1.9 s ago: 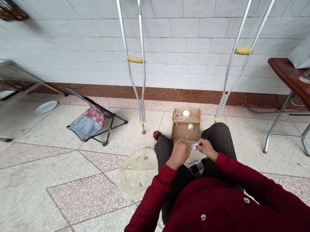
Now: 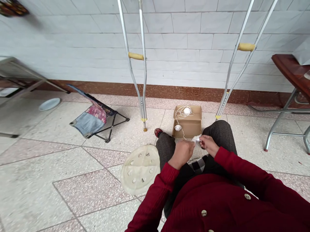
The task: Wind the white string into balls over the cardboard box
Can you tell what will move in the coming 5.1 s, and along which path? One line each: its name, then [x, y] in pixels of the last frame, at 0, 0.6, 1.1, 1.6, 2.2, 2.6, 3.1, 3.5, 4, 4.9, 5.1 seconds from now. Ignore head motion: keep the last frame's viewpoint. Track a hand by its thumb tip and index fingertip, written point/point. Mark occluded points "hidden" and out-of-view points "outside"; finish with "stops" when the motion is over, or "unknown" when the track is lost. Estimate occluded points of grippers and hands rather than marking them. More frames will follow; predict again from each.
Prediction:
white string ball on a winding core: [196, 139] [196, 139] [193, 146] [191, 142] [191, 144] [190, 146] [190, 150] [193, 129] [194, 143] [194, 136] [194, 121]
left hand: [194, 144]/[193, 149] [193, 140]/[192, 145] [188, 137]/[188, 140] [189, 138]/[190, 143] [187, 137]/[187, 143] [190, 136]/[189, 141] [190, 139]/[189, 144] [195, 139]/[195, 143] [190, 140]/[190, 146] [191, 131]/[191, 135] [195, 136]/[195, 140]
right hand: [197, 139]/[200, 139] [197, 140]/[200, 141] [195, 144]/[198, 144] [194, 140]/[196, 140] [195, 148]/[190, 143] [191, 150]/[191, 147] [193, 150]/[192, 148] [193, 129]/[196, 129] [196, 145]/[195, 143] [196, 136]/[196, 134] [197, 124]/[197, 122]

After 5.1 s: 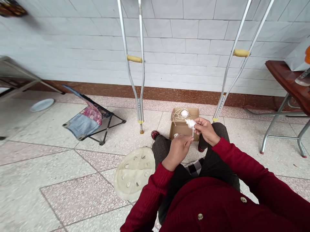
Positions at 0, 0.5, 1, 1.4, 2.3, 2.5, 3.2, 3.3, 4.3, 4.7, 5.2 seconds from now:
white string ball on a winding core: [190, 123] [192, 137] [186, 143] [190, 130] [190, 140] [189, 148] [189, 147] [193, 140] [190, 130] [192, 141] [190, 130]
left hand: [192, 139]/[192, 143] [188, 136]/[188, 139] [184, 140]/[186, 143] [189, 141]/[188, 144] [185, 140]/[187, 144] [187, 136]/[187, 139] [188, 139]/[188, 142] [190, 139]/[188, 143] [191, 144]/[190, 150] [188, 136]/[187, 139] [191, 145]/[190, 152]
right hand: [193, 127]/[194, 124] [191, 137]/[192, 135] [190, 146]/[187, 142] [191, 132]/[192, 129] [193, 141]/[190, 137] [192, 148]/[191, 145] [192, 147]/[191, 140] [193, 141]/[193, 135] [194, 131]/[193, 127] [194, 142]/[192, 135] [192, 132]/[191, 127]

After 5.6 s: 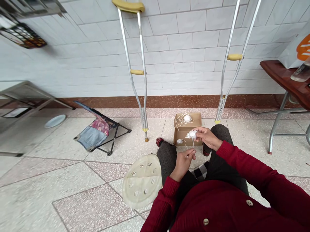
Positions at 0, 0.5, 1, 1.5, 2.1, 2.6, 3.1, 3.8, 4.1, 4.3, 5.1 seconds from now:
white string ball on a winding core: [192, 135] [194, 150] [195, 146] [193, 138] [196, 141] [197, 155] [196, 149] [195, 146] [195, 141] [194, 135] [194, 155]
left hand: [195, 151]/[196, 160] [190, 141]/[189, 146] [193, 152]/[194, 159] [194, 144]/[194, 148] [194, 145]/[194, 148] [189, 142]/[190, 145] [191, 146]/[193, 150] [191, 146]/[192, 151] [193, 139]/[192, 143] [194, 144]/[194, 148] [191, 142]/[193, 144]
right hand: [194, 134]/[192, 132] [194, 149]/[194, 145] [196, 146]/[195, 144] [194, 137]/[196, 136] [196, 141]/[198, 140] [198, 152]/[198, 150] [197, 145]/[194, 142] [195, 144]/[193, 142] [196, 140]/[196, 137] [195, 135]/[193, 132] [195, 155]/[195, 151]

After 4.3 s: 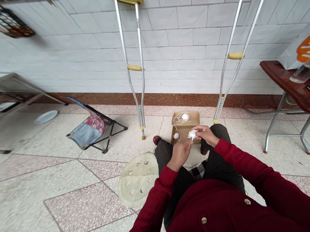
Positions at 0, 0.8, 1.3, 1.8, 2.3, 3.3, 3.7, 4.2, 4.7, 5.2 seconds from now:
white string ball on a winding core: [192, 134] [192, 155] [191, 138] [194, 152] [192, 151] [198, 148] [195, 129] [198, 144] [195, 138] [196, 152]
right hand: [194, 134]/[192, 131] [194, 154]/[193, 151] [193, 139]/[191, 134] [194, 154]/[195, 150] [194, 151]/[193, 148] [198, 146]/[197, 142] [197, 130]/[196, 127] [199, 144]/[199, 141] [196, 139]/[194, 136] [198, 153]/[197, 149]

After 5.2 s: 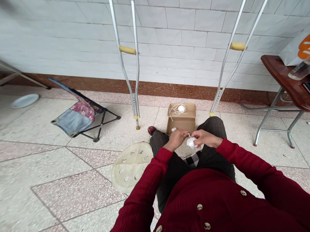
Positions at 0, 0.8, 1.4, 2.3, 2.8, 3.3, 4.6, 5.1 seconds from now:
white string ball on a winding core: [191, 142] [191, 149] [188, 137] [193, 150] [191, 129] [191, 130] [189, 137] [191, 131]
left hand: [189, 134]/[189, 138] [187, 136]/[188, 141] [189, 144]/[189, 148] [187, 140]/[187, 144] [188, 143]/[188, 149] [190, 140]/[189, 145] [185, 142]/[186, 146] [191, 139]/[189, 142]
right hand: [193, 144]/[192, 140] [194, 151]/[190, 145] [192, 138]/[189, 134] [195, 150]/[195, 148] [192, 129]/[193, 129] [191, 132]/[193, 129] [191, 139]/[191, 134] [191, 132]/[193, 130]

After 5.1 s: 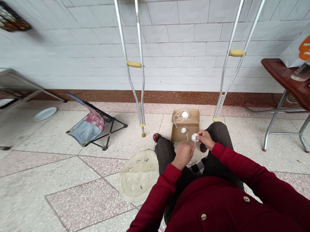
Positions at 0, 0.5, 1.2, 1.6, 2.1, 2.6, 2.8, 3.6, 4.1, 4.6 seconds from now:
white string ball on a winding core: [195, 137] [197, 161] [194, 139] [192, 156] [195, 137] [197, 161] [195, 141] [198, 161] [192, 141] [196, 134]
left hand: [195, 145]/[194, 148] [191, 144]/[190, 147] [191, 149]/[191, 155] [194, 152]/[194, 155] [196, 145]/[194, 151] [191, 144]/[191, 148] [194, 144]/[192, 147] [186, 139]/[187, 141] [191, 149]/[192, 155] [195, 140]/[194, 145]
right hand: [195, 138]/[198, 135] [197, 160]/[196, 156] [197, 145]/[193, 137] [195, 159]/[192, 152] [195, 137]/[197, 134] [199, 161]/[197, 157] [195, 143]/[196, 140] [200, 160]/[198, 157] [193, 143]/[194, 141] [197, 134]/[198, 132]

